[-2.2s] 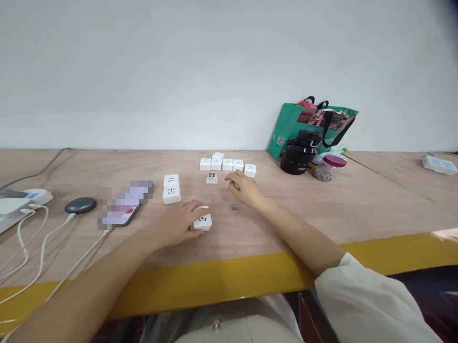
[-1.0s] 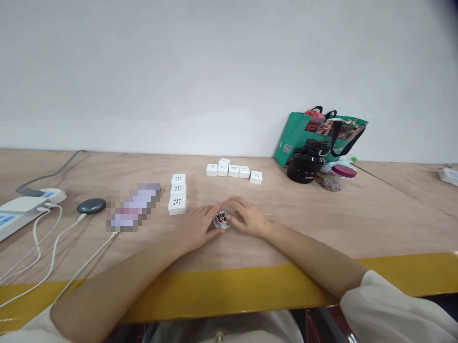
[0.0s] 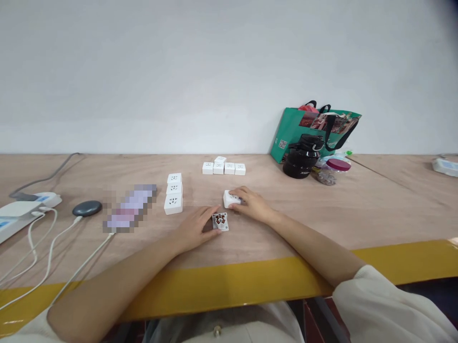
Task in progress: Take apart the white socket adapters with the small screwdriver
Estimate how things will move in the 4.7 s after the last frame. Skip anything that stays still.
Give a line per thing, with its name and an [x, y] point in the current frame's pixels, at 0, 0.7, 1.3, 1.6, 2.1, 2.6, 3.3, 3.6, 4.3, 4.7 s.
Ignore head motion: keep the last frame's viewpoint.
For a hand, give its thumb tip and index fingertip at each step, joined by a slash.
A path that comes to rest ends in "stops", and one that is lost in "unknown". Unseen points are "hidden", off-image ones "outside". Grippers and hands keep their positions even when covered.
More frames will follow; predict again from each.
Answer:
small screwdriver with purple and red handle: hidden hidden [239, 203] [237, 204] [232, 208] [230, 211] [235, 199] [234, 200] stops
white socket adapter cover: [231, 199] [221, 215] [222, 217] [223, 217] [221, 220] [220, 220] [224, 221] stops
left hand: [220, 230]/[220, 207] [220, 235]/[216, 201] [219, 228]/[224, 210] [221, 229]/[224, 210] [221, 229]/[223, 213] [226, 230]/[225, 214] [226, 231]/[231, 210] [226, 231]/[232, 210] unknown
right hand: [231, 205]/[228, 194] [220, 228]/[216, 211] [237, 207]/[230, 203] [231, 204]/[227, 207] [222, 212]/[221, 215] [223, 217]/[221, 220] [241, 180]/[237, 183] [237, 183]/[233, 185] [237, 187]/[233, 187] [235, 192]/[230, 192]

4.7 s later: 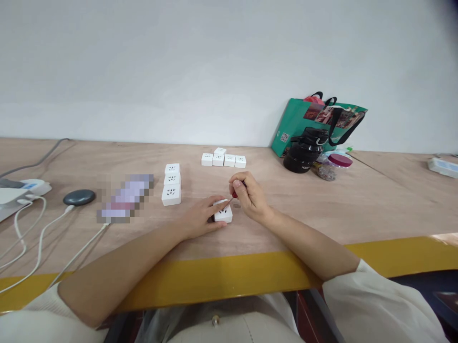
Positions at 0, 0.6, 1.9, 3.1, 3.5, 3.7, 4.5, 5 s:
small screwdriver with purple and red handle: [233, 195] [229, 197] [228, 197] [229, 196] [229, 196] [230, 194] [234, 187] [243, 187]
white socket adapter cover: [223, 212] [223, 212] [223, 213] [223, 213] [224, 213] [224, 213] [223, 213] [207, 217]
left hand: [225, 223]/[232, 203] [226, 224]/[232, 205] [222, 222]/[230, 207] [224, 225]/[231, 208] [224, 223]/[233, 209] [224, 224]/[231, 210] [221, 224]/[230, 206] [204, 225]/[215, 211]
right hand: [236, 184]/[231, 184] [230, 188]/[217, 177] [227, 190]/[218, 182] [227, 195]/[217, 182] [227, 194]/[216, 180] [226, 192]/[217, 179] [230, 182]/[228, 169] [239, 173]/[238, 174]

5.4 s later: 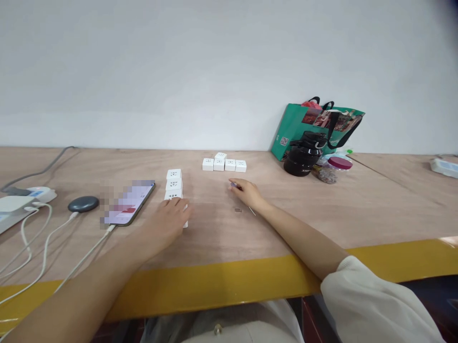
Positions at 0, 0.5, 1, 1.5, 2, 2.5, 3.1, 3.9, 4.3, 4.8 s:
small screwdriver with purple and red handle: [240, 191] [232, 206] [228, 205] [234, 185] [230, 194] [226, 200] [229, 195] stops
white socket adapter cover: [183, 217] [177, 217] [181, 216] [214, 219] [219, 220] [221, 219] stops
left hand: [181, 222]/[191, 215] [231, 262]/[235, 263] [193, 228]/[196, 208] [220, 229]/[221, 208] [225, 231]/[224, 207] [228, 229]/[227, 208] stops
right hand: [231, 188]/[228, 182] [227, 234]/[223, 234] [223, 210]/[221, 200] [234, 185]/[232, 178] [236, 180]/[238, 179] [226, 204]/[222, 195] [229, 188]/[222, 179] [224, 194]/[224, 181] [229, 190]/[218, 177] [227, 192]/[221, 178]

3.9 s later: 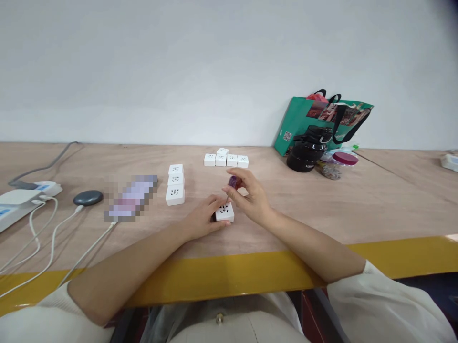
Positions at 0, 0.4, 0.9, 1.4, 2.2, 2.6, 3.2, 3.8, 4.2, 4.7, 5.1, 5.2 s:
small screwdriver with purple and red handle: [231, 188] [226, 188] [229, 186] [264, 193] [256, 174] [260, 181] [260, 179] [266, 170] [264, 181] [256, 184] [232, 183] [232, 184]
white socket adapter cover: [225, 212] [225, 212] [224, 211] [219, 200] [243, 179] [249, 178] [251, 176] [260, 168] [251, 178] [248, 176] [255, 177] [255, 177]
socket adapter base with metal contacts: hidden hidden hidden [224, 217] [224, 212] [224, 210] [224, 210] [224, 210] [222, 191] [219, 177] stops
left hand: [229, 223]/[230, 202] [230, 223]/[232, 202] [229, 222]/[231, 202] [225, 207]/[220, 189] [229, 220]/[223, 190] [227, 219]/[226, 201] [228, 218]/[227, 202] [227, 218]/[227, 203] [224, 197]/[223, 186] [219, 184]/[217, 170] [194, 212]/[200, 205] [200, 210]/[209, 201]
right hand: [225, 188]/[225, 175] [231, 184]/[220, 171] [228, 186]/[223, 172] [227, 207]/[215, 191] [246, 177]/[251, 182] [251, 175]/[258, 182] [256, 169]/[260, 179] [259, 168]/[265, 168] [252, 184]/[255, 176] [244, 185]/[245, 181] [235, 164]/[233, 171] [236, 162]/[233, 170]

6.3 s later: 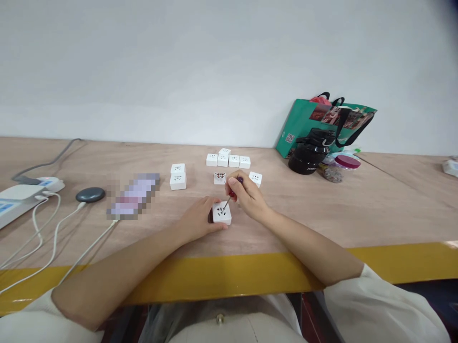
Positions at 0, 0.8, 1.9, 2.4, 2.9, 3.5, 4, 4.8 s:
small screwdriver with purple and red handle: [233, 191] [225, 193] [227, 190] [226, 191] [228, 188] [226, 188] [226, 189] [248, 182]
white socket adapter cover: [222, 213] [222, 216] [222, 214] [222, 215] [221, 214] [222, 214] [222, 213] [216, 202]
left hand: [226, 226]/[221, 203] [227, 227]/[230, 205] [228, 226]/[229, 202] [228, 225]/[229, 203] [228, 225]/[229, 203] [228, 226]/[230, 202] [228, 225]/[229, 202] [223, 207]/[221, 191]
right hand: [230, 179]/[230, 188] [227, 184]/[219, 176] [223, 190]/[220, 177] [227, 188]/[219, 176] [227, 189]/[221, 174] [226, 188]/[221, 176] [224, 191]/[219, 180] [227, 207]/[214, 191]

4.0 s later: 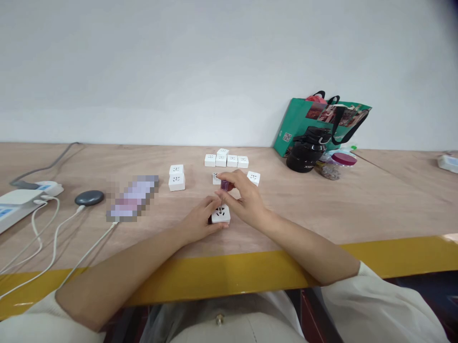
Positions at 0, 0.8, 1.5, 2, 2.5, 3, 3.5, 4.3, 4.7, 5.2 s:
small screwdriver with purple and red handle: [224, 190] [246, 182] [257, 178] [259, 178] [264, 170] hidden hidden [237, 191] [236, 194] [229, 196]
white socket adapter cover: [220, 213] [214, 202] [248, 188] [249, 187] [253, 176] [250, 178] [249, 182] [252, 181] stops
socket adapter base with metal contacts: hidden [220, 219] [220, 216] [220, 192] [218, 184] [220, 184] [218, 181] stops
white socket adapter: [177, 182] [177, 182] [177, 182] [177, 182] [177, 182] [177, 182] [174, 181] [225, 214] stops
left hand: [227, 225]/[228, 202] [222, 207]/[219, 192] [222, 224]/[224, 205] [220, 198]/[224, 187] [218, 190]/[220, 179] [220, 188]/[222, 179] [205, 184]/[204, 170] [226, 225]/[226, 207] stops
right hand: [222, 191]/[216, 181] [225, 207]/[212, 192] [248, 184]/[251, 186] [248, 182]/[253, 186] [254, 169]/[260, 175] [251, 180]/[255, 177] [253, 184]/[255, 176] [238, 174]/[237, 180] [232, 185]/[230, 189] [228, 183]/[227, 188]

